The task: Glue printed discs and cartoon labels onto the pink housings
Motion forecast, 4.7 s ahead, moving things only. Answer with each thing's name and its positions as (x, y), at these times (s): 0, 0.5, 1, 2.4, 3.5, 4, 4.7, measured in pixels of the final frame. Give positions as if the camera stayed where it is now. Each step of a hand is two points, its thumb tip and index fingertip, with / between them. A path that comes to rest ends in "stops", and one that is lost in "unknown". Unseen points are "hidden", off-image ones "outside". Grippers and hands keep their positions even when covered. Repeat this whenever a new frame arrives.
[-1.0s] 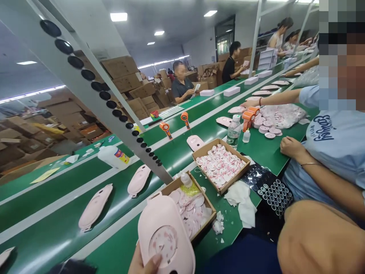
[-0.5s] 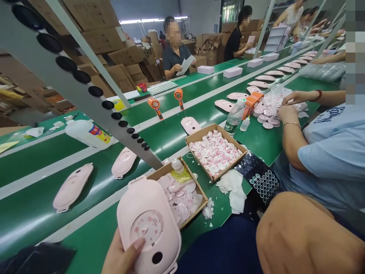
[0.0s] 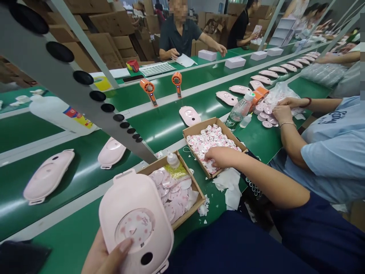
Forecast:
pink plastic housing: (136, 222) (143, 221) (166, 205) (142, 216) (102, 156) stops
pink plastic housing: (49, 176) (49, 176) (49, 176) (49, 176) (49, 176) (67, 186) (103, 206)
white cartoon label: hidden hidden (174, 204) (148, 234) (111, 173) (99, 154) (99, 154)
left hand: (141, 231)/(126, 205) (141, 227)/(128, 201) (150, 226)/(148, 191) (136, 242)/(120, 214) unknown
right hand: (214, 165)/(206, 162) (215, 163)/(208, 163) (178, 210)/(174, 211) (163, 251)/(145, 211) (224, 202)/(216, 195) (201, 272)/(182, 222) (206, 158)/(201, 156)

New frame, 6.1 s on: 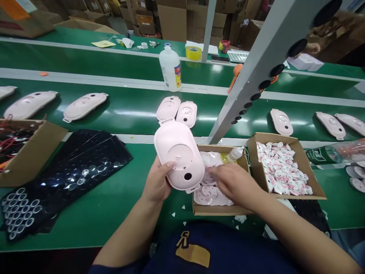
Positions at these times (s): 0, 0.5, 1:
pink plastic housing: (179, 156) (203, 170) (232, 188)
pink printed disc: hidden (218, 194) (234, 198)
left hand: (175, 158)/(173, 144) (200, 190)/(195, 160) (230, 196)/(219, 173)
right hand: (214, 179)/(205, 176) (228, 188)/(227, 187) (249, 198)/(256, 185)

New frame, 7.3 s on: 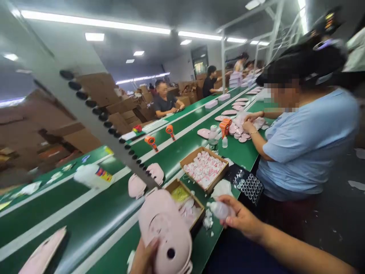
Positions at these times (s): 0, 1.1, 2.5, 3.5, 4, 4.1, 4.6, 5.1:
pink plastic housing: (165, 232) (176, 197) (176, 199) (131, 234) (144, 225) (147, 223) (158, 214) (166, 212)
small clear glue bottle: (220, 210) (196, 183) (198, 186) (175, 180) (173, 184) stops
pink printed disc: (161, 228) (182, 206) (178, 205) (130, 241) (143, 228) (145, 225) (156, 214) (165, 210)
white cartoon label: hidden hidden hidden hidden hidden hidden (189, 167) (167, 212)
left hand: (161, 232)/(158, 220) (182, 214)/(173, 198) (178, 207)/(173, 200) (135, 248)/(124, 247) unknown
right hand: (227, 224)/(217, 202) (202, 186)/(191, 181) (205, 189)/(192, 183) (177, 184)/(173, 178) (182, 181)/(178, 171) (193, 171)/(189, 168) (190, 171)/(189, 174) (179, 214)/(171, 218)

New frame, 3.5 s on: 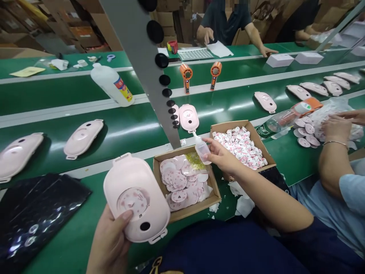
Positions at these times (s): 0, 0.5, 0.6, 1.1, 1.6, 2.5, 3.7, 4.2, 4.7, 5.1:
pink plastic housing: (137, 198) (155, 194) (158, 194) (174, 191) (185, 195) (184, 186) (142, 129) (154, 132) stops
pink plastic housing: (83, 139) (83, 139) (83, 139) (83, 139) (83, 139) (83, 139) (83, 139) (88, 156) (99, 191) (146, 192)
pink printed disc: (133, 204) (153, 196) (156, 194) (171, 188) (185, 192) (187, 197) (141, 127) (150, 131) stops
white cartoon label: hidden hidden hidden (228, 146) (185, 193) (186, 197) (141, 126) (150, 130) stops
right hand: (202, 156)/(199, 144) (208, 153)/(208, 138) (224, 147)/(220, 141) (226, 151)/(223, 153) (200, 208)/(188, 204) (197, 197)/(200, 159) (218, 218)/(210, 187) (240, 201)/(234, 181) (196, 207)/(187, 190) (177, 189)/(170, 177)

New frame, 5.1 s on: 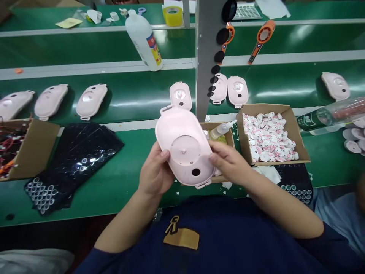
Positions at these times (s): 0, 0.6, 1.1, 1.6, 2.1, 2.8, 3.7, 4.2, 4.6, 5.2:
pink plastic housing: (185, 147) (176, 154) (195, 159) (203, 165) (206, 170) (207, 164) (184, 158) (193, 158) (204, 156) (204, 159)
small clear glue bottle: (221, 129) (221, 129) (221, 129) (221, 129) (221, 129) (221, 129) (218, 131) (257, 143) (247, 177) (249, 184)
pink printed disc: hidden (206, 159) (201, 162) (208, 169) (210, 173) (207, 176) (180, 163) (192, 163) (205, 173) (205, 180)
left hand: (168, 147)/(172, 135) (172, 154)/(169, 141) (197, 167)/(187, 139) (204, 177)/(197, 142) (206, 179)/(199, 144) (200, 177)/(191, 146) (180, 159)/(166, 142) (185, 161)/(175, 138) (198, 173)/(191, 139) (198, 184)/(193, 148)
right hand: (206, 156)/(197, 144) (215, 160)/(209, 159) (203, 169)/(197, 163) (208, 173)/(204, 169) (210, 179)/(209, 174) (215, 175)/(233, 134) (216, 134)/(218, 119) (250, 155)/(249, 134) (249, 179)/(236, 163) (256, 184)/(238, 169)

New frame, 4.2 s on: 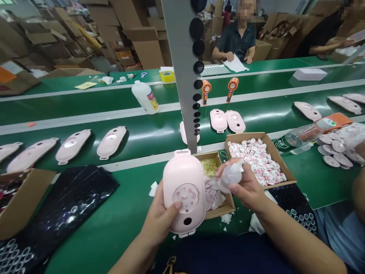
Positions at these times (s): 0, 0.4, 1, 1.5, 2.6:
pink plastic housing: (184, 193) (194, 192) (195, 194) stops
small clear glue bottle: (230, 175) (231, 207) (232, 214) (233, 217) (238, 222)
pink printed disc: (186, 199) (196, 208) (197, 216) (195, 219) (197, 216)
left hand: (178, 198)/(170, 174) (191, 209)/(182, 176) (192, 221)/(184, 184) (189, 223)/(179, 185) (189, 217)/(177, 186)
right hand: (231, 185)/(227, 166) (237, 209)/(221, 194) (242, 213)/(222, 199) (245, 217)/(223, 205) (244, 216)/(228, 201)

